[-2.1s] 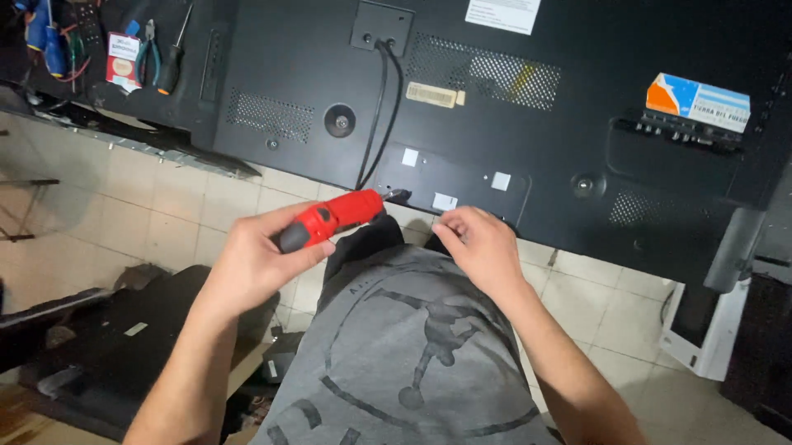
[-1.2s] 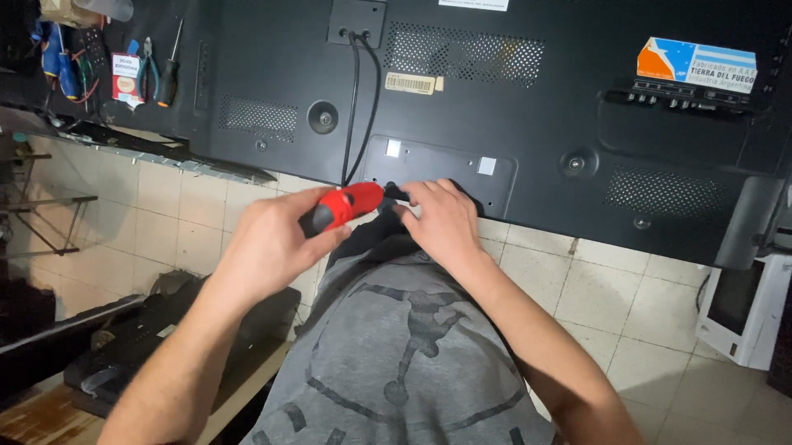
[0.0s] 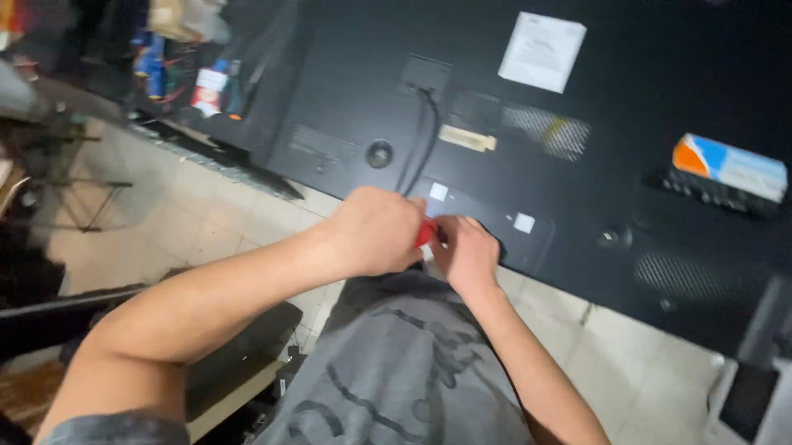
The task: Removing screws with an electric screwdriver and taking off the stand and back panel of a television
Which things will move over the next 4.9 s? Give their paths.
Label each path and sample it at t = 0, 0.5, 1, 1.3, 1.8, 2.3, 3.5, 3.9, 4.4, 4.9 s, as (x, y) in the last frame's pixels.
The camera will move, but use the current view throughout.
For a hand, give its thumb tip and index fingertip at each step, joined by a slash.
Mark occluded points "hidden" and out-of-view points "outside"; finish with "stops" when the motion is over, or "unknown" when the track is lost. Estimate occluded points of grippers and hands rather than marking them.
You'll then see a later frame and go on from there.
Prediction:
red electric screwdriver: (426, 232) (426, 231) (422, 230) (419, 231) (390, 223) (457, 261) (498, 262) (509, 277) stops
left hand: (421, 250)/(407, 222) (420, 246)/(404, 221) (414, 245)/(400, 220) (411, 249)/(399, 222) (383, 252)/(377, 214) (444, 290)/(450, 246) (484, 271)/(481, 245) (492, 283)/(490, 260) stops
right hand: (432, 238)/(434, 229) (432, 236)/(432, 231) (433, 239)/(433, 227) (433, 235)/(435, 230) (431, 229)/(432, 231) (572, 249)/(579, 244) (502, 262)/(506, 254) (503, 268)/(505, 254) stops

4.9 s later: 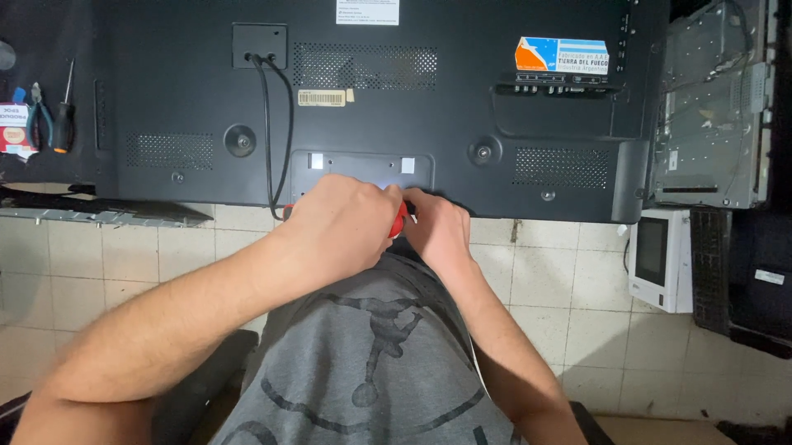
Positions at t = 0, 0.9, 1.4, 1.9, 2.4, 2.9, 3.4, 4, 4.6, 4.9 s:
red electric screwdriver: (398, 219) (395, 216) (392, 214) (191, 104) (184, 43) (166, 23) (193, 36) (208, 28) (208, 35) (216, 32)
left hand: (385, 235)/(373, 214) (383, 237)/(371, 209) (382, 236)/(369, 209) (215, 131)/(182, 100) (189, 66)/(166, 45) (157, 45)/(159, 23) (196, 56)/(168, 43) (211, 53)/(185, 27) (202, 59)/(185, 30) (207, 63)/(192, 31)
right hand: (405, 217)/(401, 202) (408, 215)/(406, 201) (408, 212)/(408, 202) (406, 199)/(408, 203) (396, 206)/(407, 211) (399, 212)/(414, 219) (408, 207)/(412, 216) (396, 69)/(391, 86) (419, 103)/(413, 114) (410, 106)/(406, 115)

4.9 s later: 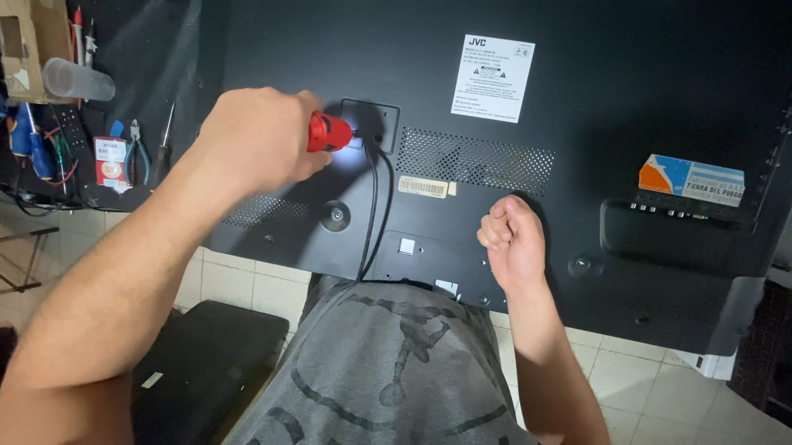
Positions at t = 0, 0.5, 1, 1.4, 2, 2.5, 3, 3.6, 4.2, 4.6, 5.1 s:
red electric screwdriver: (329, 131) (326, 131) (322, 128) (318, 130) (319, 152) (328, 149) (346, 128) (344, 129) (337, 130) (363, 133) (366, 137)
left hand: (318, 165)/(304, 126) (320, 159)/(300, 125) (320, 154)/(293, 126) (317, 155)/(291, 128) (321, 187)/(299, 140) (328, 181)/(304, 139) (340, 153)/(318, 127) (341, 155)/(318, 127) (326, 156)/(316, 125) (347, 148)/(342, 113) (350, 152)/(343, 109)
right hand: (505, 205)/(500, 216) (496, 203)/(492, 218) (495, 204)/(488, 221) (494, 204)/(488, 223) (463, 168)/(418, 186) (430, 163)/(423, 199) (363, 203)/(378, 219) (356, 204)/(379, 222) (358, 205)/(368, 222) (387, 179)/(393, 184) (391, 169)/(394, 155)

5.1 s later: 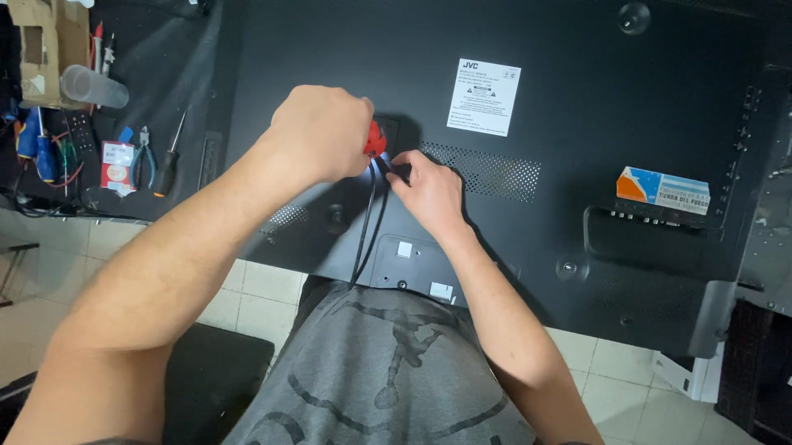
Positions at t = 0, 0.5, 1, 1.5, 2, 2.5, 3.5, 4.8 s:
red electric screwdriver: (375, 140) (373, 139) (362, 138) (365, 164) (173, 154) (156, 157) (146, 167) (146, 167)
small black cover plate: (389, 132) (389, 132) (389, 132) (389, 132) (389, 132) (389, 132) (368, 134) hidden
left hand: (359, 154)/(354, 116) (356, 154)/(350, 120) (347, 159)/(338, 128) (350, 191)/(342, 154) (193, 168)/(167, 147) (189, 182)/(154, 148) (288, 182)/(297, 163) (138, 76)/(124, 68)
right hand: (392, 177)/(396, 165) (392, 178)/(396, 166) (393, 176)/(397, 164) (393, 169)/(393, 160) (425, 118)/(414, 137) (104, 89)/(119, 92) (395, 149)/(401, 128) (549, 303)/(560, 300)

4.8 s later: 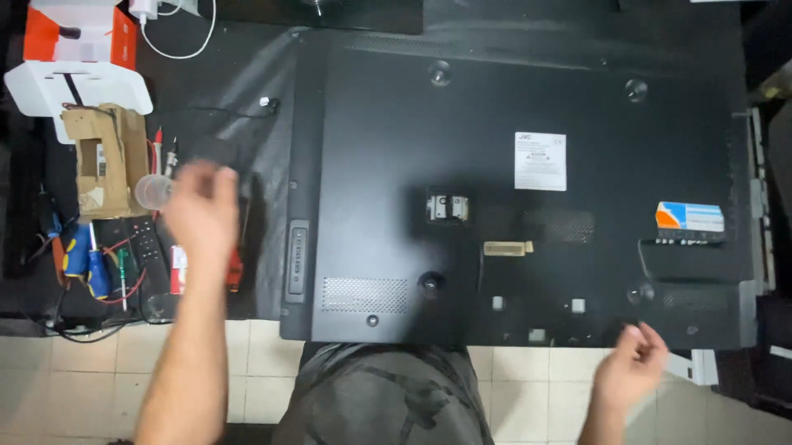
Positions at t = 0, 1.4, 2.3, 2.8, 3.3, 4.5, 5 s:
black television back panel: (520, 200) (519, 199) (518, 196) (529, 195) (522, 198) (532, 277) (547, 357)
left hand: (232, 175)/(213, 170) (276, 267)/(260, 304) (289, 263)/(264, 300) (265, 261)/(237, 299) (285, 257)/(274, 290) (240, 367)/(249, 396) (237, 410)/(225, 433)
right hand: (642, 330)/(648, 325) (788, 306)/(767, 334) (764, 295)/(753, 334) outside (783, 278)/(788, 312) (787, 413)/(770, 421) outside

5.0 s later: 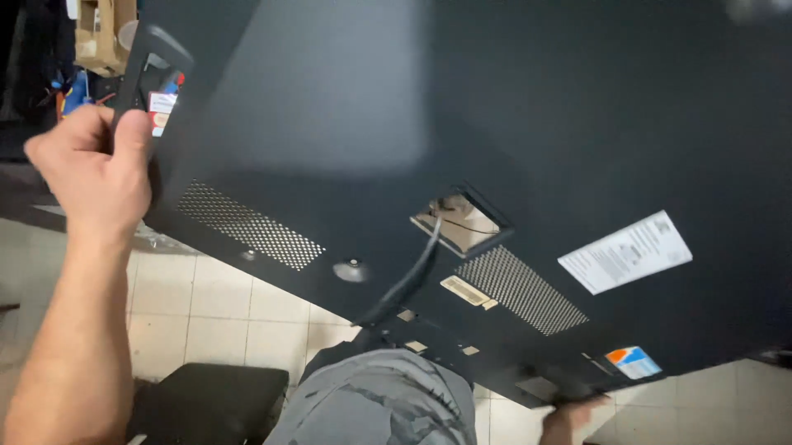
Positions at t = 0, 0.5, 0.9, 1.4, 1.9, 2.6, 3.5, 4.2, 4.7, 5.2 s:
black television back panel: (476, 192) (561, 389) (495, 375) (389, 319) (365, 308) (372, 317) (379, 323) (379, 323) (389, 333) (391, 325)
black power cord: (408, 282) (408, 282) (408, 282) (408, 282) (408, 282) (381, 233) (367, 230) (134, 268) (93, 279) (210, 262)
left hand: (136, 113)/(130, 146) (443, 413)/(374, 364) (399, 357)/(354, 341) (302, 329)/(275, 323) (311, 333)/(289, 331) (332, 357)/(318, 321) (364, 317)/(357, 324) (330, 374)/(353, 330) (217, 314)/(242, 316) (69, 297)/(118, 293)
right hand: (598, 418)/(577, 417) outside/(613, 418) (655, 412)/(605, 383) (581, 331)/(543, 341) (541, 324)/(518, 345) (362, 283)/(370, 281) (342, 277)/(335, 276) (298, 370)/(305, 372) (262, 367)/(280, 283) (380, 364)/(388, 338)

